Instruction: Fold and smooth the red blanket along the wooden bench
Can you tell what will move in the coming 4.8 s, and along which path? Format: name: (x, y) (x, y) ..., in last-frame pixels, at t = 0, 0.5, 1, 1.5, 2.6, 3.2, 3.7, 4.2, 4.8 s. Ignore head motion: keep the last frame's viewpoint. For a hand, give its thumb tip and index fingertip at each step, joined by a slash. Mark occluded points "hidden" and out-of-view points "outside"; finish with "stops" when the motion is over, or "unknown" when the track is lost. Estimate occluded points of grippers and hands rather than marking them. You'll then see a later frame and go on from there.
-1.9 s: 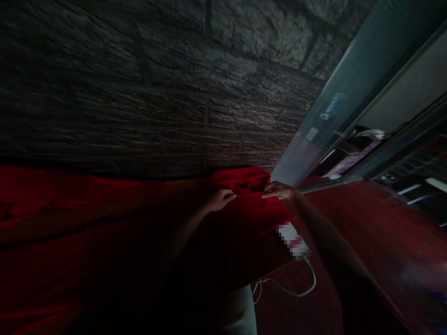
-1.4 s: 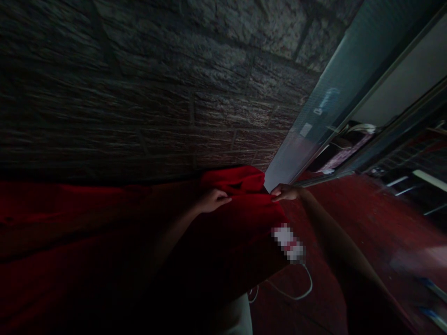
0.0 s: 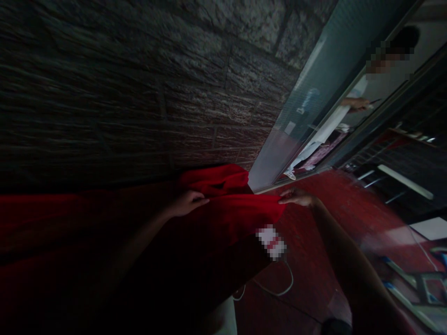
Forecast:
long red blanket: (189, 242) (190, 243) (191, 242) (191, 244) (199, 258) (197, 261) (197, 251) (198, 230) (200, 230)
left hand: (211, 201)/(207, 207) (211, 202)/(208, 207) (210, 205)/(206, 206) (211, 204)/(206, 207) (291, 183)/(283, 185) (299, 183)/(290, 177) (293, 165)/(287, 160) (277, 158)/(273, 153) (270, 172)/(269, 169)
right hand: (280, 204)/(278, 200) (284, 205)/(280, 199) (290, 202)/(286, 197) (293, 190)/(292, 189) (299, 181)/(303, 163) (302, 194)/(296, 192) (299, 187)/(294, 189) (278, 182)/(280, 184) (275, 182)/(272, 181)

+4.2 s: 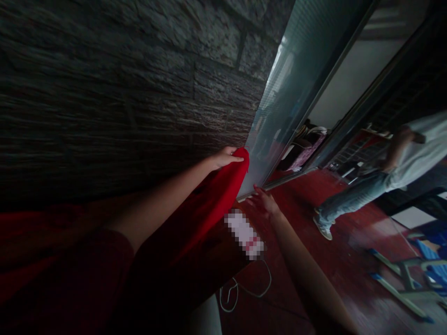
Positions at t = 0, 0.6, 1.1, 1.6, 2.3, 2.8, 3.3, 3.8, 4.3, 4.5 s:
long red blanket: (171, 237) (177, 237) (183, 243) (182, 247) (181, 247) (179, 250) (180, 251) (178, 254) (177, 256) (174, 258)
left hand: (248, 161)/(245, 157) (247, 175)/(247, 172) (242, 193)/(242, 190) (243, 189)/(244, 186) (241, 184)/(242, 183) (239, 190)/(240, 185) (241, 186)/(241, 183) (240, 184)/(240, 181) (238, 193)/(237, 185) (234, 193)/(234, 186)

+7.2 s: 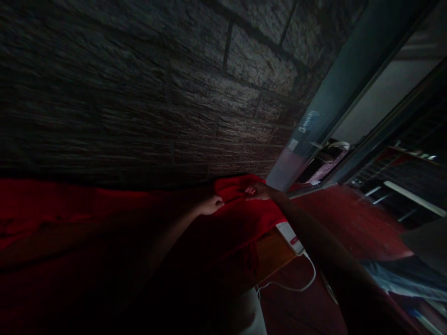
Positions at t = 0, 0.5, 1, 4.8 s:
long red blanket: (192, 247) (192, 247) (192, 247) (142, 272)
left hand: (225, 204)/(224, 207) (222, 211)/(220, 213) (220, 215)/(219, 211) (128, 242)/(129, 243)
right hand: (245, 200)/(244, 194) (250, 199)/(251, 196) (249, 198)/(251, 199) (249, 208)/(249, 201)

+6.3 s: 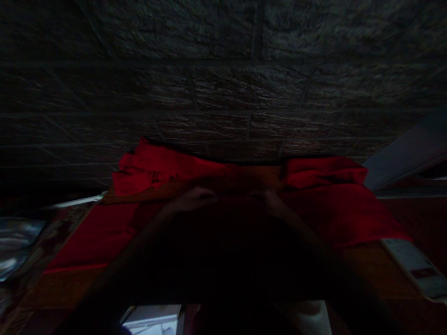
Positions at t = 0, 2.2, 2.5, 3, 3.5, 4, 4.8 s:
long red blanket: (223, 225) (272, 221) (282, 221) (283, 217) (305, 220) (311, 219) (316, 217)
left hand: (218, 199)/(219, 203) (306, 194)/(294, 194) (309, 193)/(298, 193) (367, 186)/(353, 183) (424, 190)/(418, 186) outside outside
right hand: (248, 198)/(244, 200) (399, 218)/(395, 210) (430, 219)/(430, 207) (420, 211)/(415, 202) outside outside outside

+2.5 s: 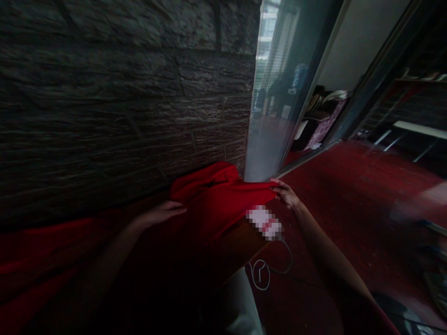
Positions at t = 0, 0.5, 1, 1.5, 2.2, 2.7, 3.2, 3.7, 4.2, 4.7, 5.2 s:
long red blanket: (166, 253) (171, 246) (195, 236) (196, 233) (193, 231) (192, 232) (191, 238) stops
left hand: (189, 210)/(189, 212) (225, 185)/(224, 184) (256, 173)/(258, 171) (264, 168)/(266, 161) (267, 165)/(265, 158) (265, 179)/(270, 169) (263, 184)/(269, 177) (266, 181)/(267, 182) (267, 181)/(268, 179) (267, 186)/(265, 185) (265, 183)/(258, 190)
right hand: (271, 189)/(271, 180) (266, 186)/(265, 180) (274, 175)/(276, 170) (273, 179)/(278, 168) (280, 173)/(285, 165) unknown

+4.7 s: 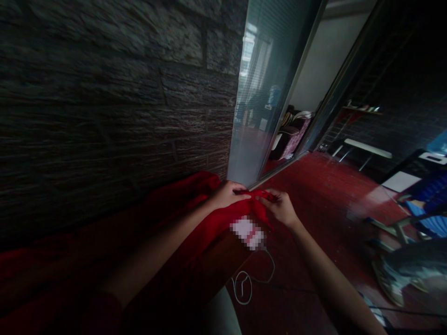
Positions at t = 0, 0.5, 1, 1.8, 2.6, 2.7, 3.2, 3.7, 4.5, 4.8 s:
long red blanket: (172, 263) (172, 263) (152, 275) outside outside outside outside outside outside outside
left hand: (250, 197)/(248, 197) (249, 195)/(242, 202) (226, 203)/(223, 205) (153, 228)/(159, 223) (152, 244)/(152, 237) (146, 244)/(148, 236) (143, 245)/(143, 228) (149, 248)/(154, 236) (142, 235)/(146, 234) (147, 243)/(152, 227)
right hand: (258, 199)/(256, 197) (253, 193)/(254, 182) (229, 207)/(229, 187) (191, 259)/(186, 245) outside outside/(114, 332) (156, 256)/(163, 239) (162, 244)/(167, 240) (166, 237)/(165, 230) (156, 234)/(153, 233)

